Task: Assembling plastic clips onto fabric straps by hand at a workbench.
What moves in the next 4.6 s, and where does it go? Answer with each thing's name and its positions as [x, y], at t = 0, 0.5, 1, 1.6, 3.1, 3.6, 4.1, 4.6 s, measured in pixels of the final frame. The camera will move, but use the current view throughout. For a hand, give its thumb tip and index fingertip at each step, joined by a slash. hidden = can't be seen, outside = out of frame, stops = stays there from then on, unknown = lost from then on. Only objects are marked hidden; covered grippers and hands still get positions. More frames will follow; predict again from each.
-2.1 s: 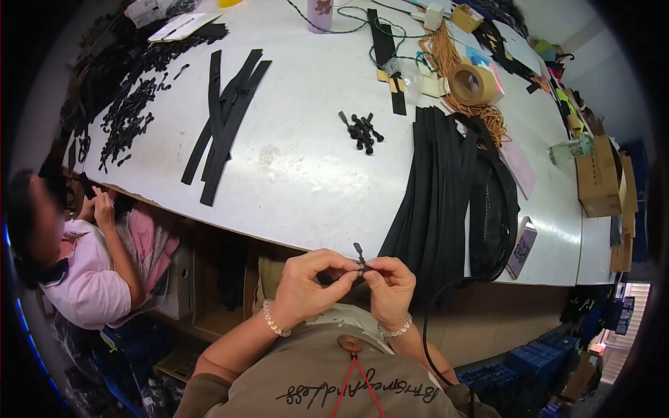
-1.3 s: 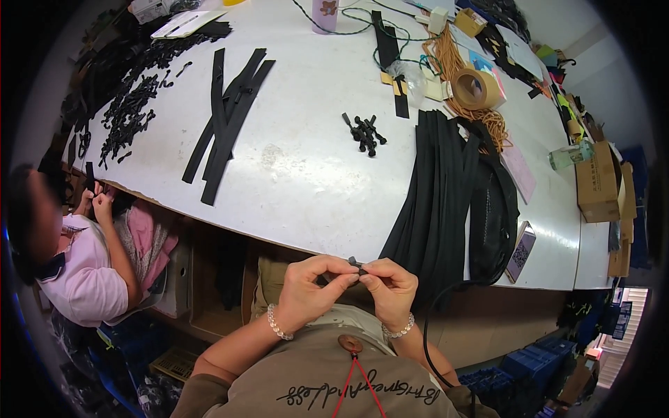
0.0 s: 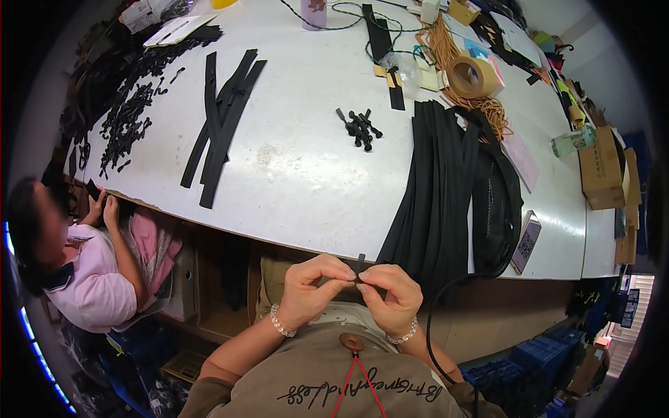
black zipper slider with pull tab: [360, 268] [360, 268] [356, 270] [357, 269] [349, 278] [350, 277] [348, 283] [347, 285]
right hand: [363, 285]/[368, 278] [362, 286]/[366, 278] [360, 287]/[366, 278] [359, 287]/[365, 279] [355, 293]/[358, 283] [355, 289]/[357, 280] [354, 294]/[358, 284] [349, 294]/[354, 289]

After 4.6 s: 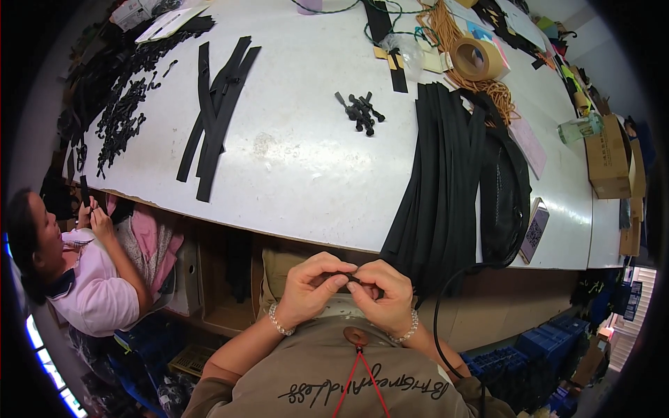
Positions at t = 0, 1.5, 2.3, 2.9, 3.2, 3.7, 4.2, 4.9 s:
left hand: [346, 280]/[352, 270] [344, 297]/[341, 295] [337, 277]/[349, 267] [344, 263]/[344, 260] [344, 252]/[345, 256] [345, 254]/[347, 256] [345, 270]/[345, 265] [345, 270]/[345, 264]
right hand: [353, 287]/[358, 281] [363, 292]/[362, 284] [363, 273]/[345, 260] [357, 264]/[358, 263] [359, 258]/[361, 259] [361, 256]/[363, 261] [363, 268]/[363, 265] [361, 270]/[360, 267]

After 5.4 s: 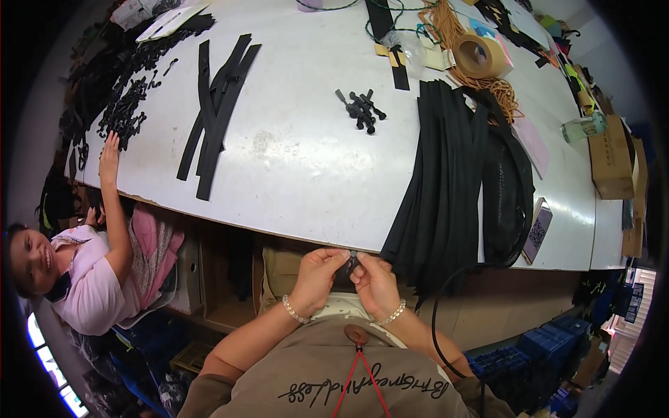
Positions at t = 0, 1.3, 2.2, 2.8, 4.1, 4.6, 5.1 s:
black zipper strap: [345, 273] [357, 277] [350, 269] [351, 265] [307, 271] [317, 257] [192, 110]
left hand: [346, 253]/[350, 253] [355, 239]/[355, 247] [351, 244]/[356, 237] [352, 240]/[363, 242] [288, 220]/[309, 223] [305, 249]/[325, 238] [176, 66]/[188, 67]
right hand: [362, 254]/[365, 259] [360, 256]/[351, 258] [357, 271]/[347, 266] [354, 261]/[347, 255] [321, 268]/[312, 264] [328, 272]/[323, 261] [337, 279]/[333, 264]

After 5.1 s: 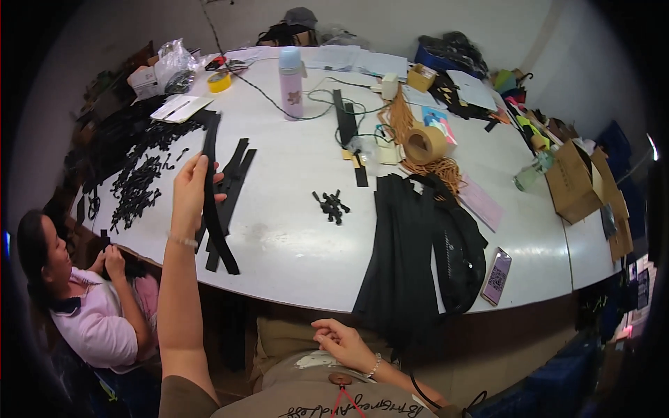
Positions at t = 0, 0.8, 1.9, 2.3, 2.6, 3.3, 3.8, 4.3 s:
black zipper strap: [210, 199] [245, 204] stops
black zipper strap: hidden hidden [428, 249] [365, 281] [362, 291] [362, 292] [330, 285] [314, 293]
left hand: [204, 163]/[209, 163] [266, 268]/[255, 247] [306, 280]/[308, 269] [346, 276]/[351, 268] [348, 279]/[349, 272] [347, 280]/[349, 276] [313, 264]/[317, 260] [279, 300]/[282, 284]
right hand: [321, 338]/[317, 327] [393, 277]/[386, 272] [428, 242]/[429, 235] [364, 287]/[375, 267] [360, 299]/[371, 277] [368, 300]/[375, 283] [446, 208]/[457, 195] [379, 277]/[354, 272]

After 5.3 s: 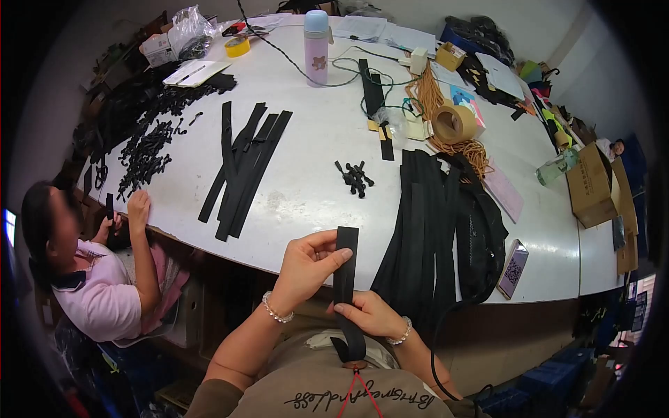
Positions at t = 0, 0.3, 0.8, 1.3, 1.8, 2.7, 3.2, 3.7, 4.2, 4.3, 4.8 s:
black zipper strap: [344, 297] [348, 301] [363, 303] [366, 300] [365, 294] [380, 283] [391, 312] [399, 255] [384, 316] [386, 318] [382, 325]
left hand: [349, 255]/[349, 237] [350, 249]/[351, 236] [365, 241]/[360, 252] [374, 230]/[362, 244] [376, 217]/[377, 242] [365, 207]/[375, 213] [344, 231]/[351, 228] [354, 189]/[359, 183] [365, 202]/[368, 197] [364, 201]/[367, 197] [343, 224]/[344, 219]
right hand: [339, 308]/[333, 314] [364, 275]/[360, 260] [373, 241]/[376, 238] [384, 229]/[386, 231] [395, 222]/[395, 223] [401, 222]/[403, 214] [378, 259]/[380, 256] [455, 245]/[465, 243] [402, 287]/[409, 280] [401, 289]/[407, 281] [384, 283]/[386, 273]

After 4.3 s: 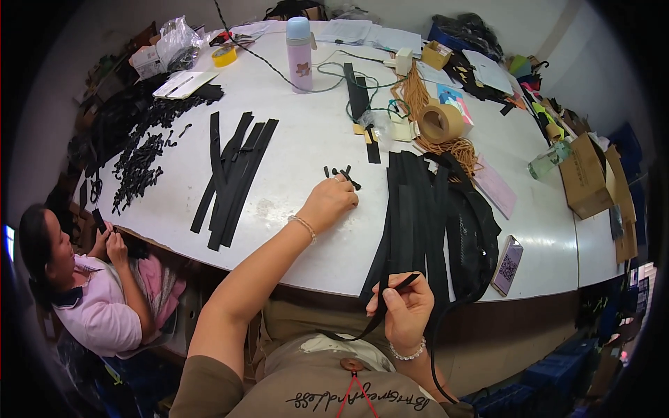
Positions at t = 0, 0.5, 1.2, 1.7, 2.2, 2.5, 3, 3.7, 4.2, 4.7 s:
black zipper strap: [374, 323] [372, 329] [371, 338] [374, 341] [372, 343] [372, 343] stops
black zipper slider with pull tab: hidden [339, 249] [342, 278] [342, 282] [342, 283] [340, 278] [343, 277] [346, 281] stops
left hand: [352, 207]/[355, 203] [330, 230]/[331, 226] [340, 282]/[342, 264] [339, 286]/[344, 276] [338, 286]/[345, 277] [335, 276]/[346, 268] [336, 279]/[344, 270] [341, 279]/[345, 274] [344, 279]/[347, 273] [344, 282]/[339, 268]
right hand: [388, 293]/[394, 286] [372, 288]/[374, 278] [357, 290]/[357, 283] [353, 299]/[351, 296] [353, 297]/[350, 298] [351, 296]/[344, 291] [350, 292]/[345, 293] [349, 294]/[351, 295] [356, 287]/[357, 293] [354, 292]/[354, 297]

